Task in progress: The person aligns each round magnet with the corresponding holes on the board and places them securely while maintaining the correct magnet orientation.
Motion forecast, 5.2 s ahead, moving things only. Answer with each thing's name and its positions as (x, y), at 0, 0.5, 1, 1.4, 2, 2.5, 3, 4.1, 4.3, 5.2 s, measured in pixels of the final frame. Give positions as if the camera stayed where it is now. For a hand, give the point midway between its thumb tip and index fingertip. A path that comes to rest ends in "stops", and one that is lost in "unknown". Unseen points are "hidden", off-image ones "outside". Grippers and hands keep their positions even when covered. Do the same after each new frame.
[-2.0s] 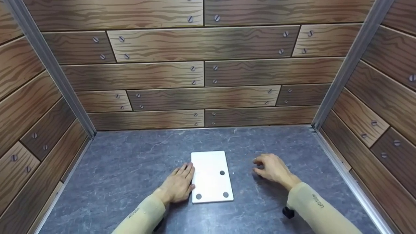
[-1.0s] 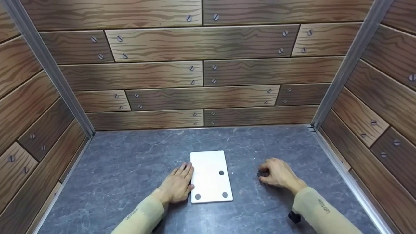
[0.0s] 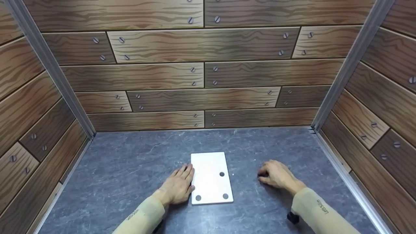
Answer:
small round dark magnet: (261, 175) (261, 175) (261, 174) (258, 174) (254, 174) (250, 173) (246, 172) (234, 170) (232, 170) (220, 172)
right hand: (263, 177) (263, 178) (264, 178) (262, 178) (257, 176) (252, 174) (249, 174) (237, 172) (235, 173) (223, 175)

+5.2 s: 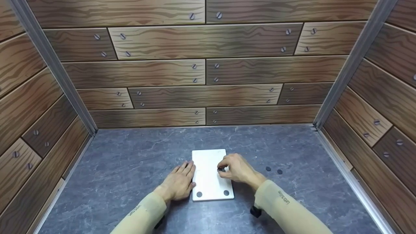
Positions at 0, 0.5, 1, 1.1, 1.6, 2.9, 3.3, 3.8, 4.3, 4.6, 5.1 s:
small round dark magnet: (221, 169) (213, 169) (207, 170) (206, 170) (202, 170) (199, 171) stops
right hand: (224, 171) (217, 172) (212, 173) (211, 173) (206, 173) (206, 173) (205, 172) (207, 170) (214, 168) (218, 166) (224, 167)

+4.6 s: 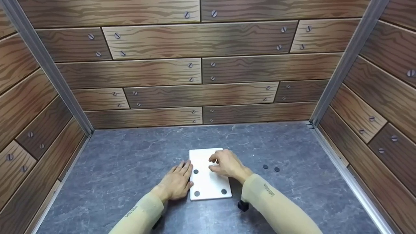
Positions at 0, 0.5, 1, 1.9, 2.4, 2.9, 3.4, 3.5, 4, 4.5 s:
right hand: (215, 165) (221, 166) (229, 164) (240, 161) (249, 161) (257, 162) (265, 164) (266, 165) (269, 168) (270, 168)

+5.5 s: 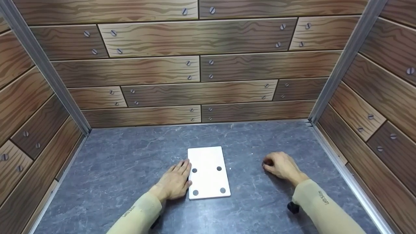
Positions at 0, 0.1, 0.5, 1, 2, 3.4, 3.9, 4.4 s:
small round dark magnet: (265, 164) (265, 164) (264, 163) (261, 162) (247, 158) (226, 155) (217, 155) (211, 153)
right hand: (268, 166) (268, 166) (267, 166) (264, 164) (251, 161) (229, 157) (222, 159) (217, 156)

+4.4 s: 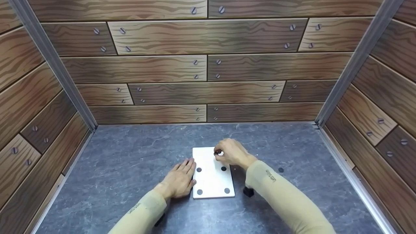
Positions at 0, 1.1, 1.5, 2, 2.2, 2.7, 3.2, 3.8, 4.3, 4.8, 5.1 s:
small round dark magnet: (216, 153) (203, 152) (203, 150) (200, 150) stops
right hand: (222, 157) (208, 154) (207, 153) (206, 153) (205, 153) (205, 153) (205, 152) (211, 151) (217, 151) (226, 152) (230, 153)

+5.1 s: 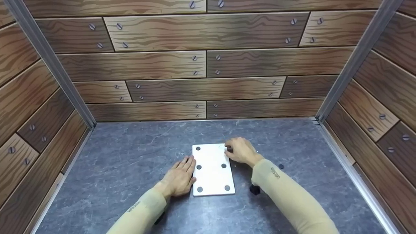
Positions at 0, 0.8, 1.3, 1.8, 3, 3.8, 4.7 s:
right hand: (230, 150) (240, 150) (248, 151) (255, 151) (274, 155) (283, 163) (284, 169)

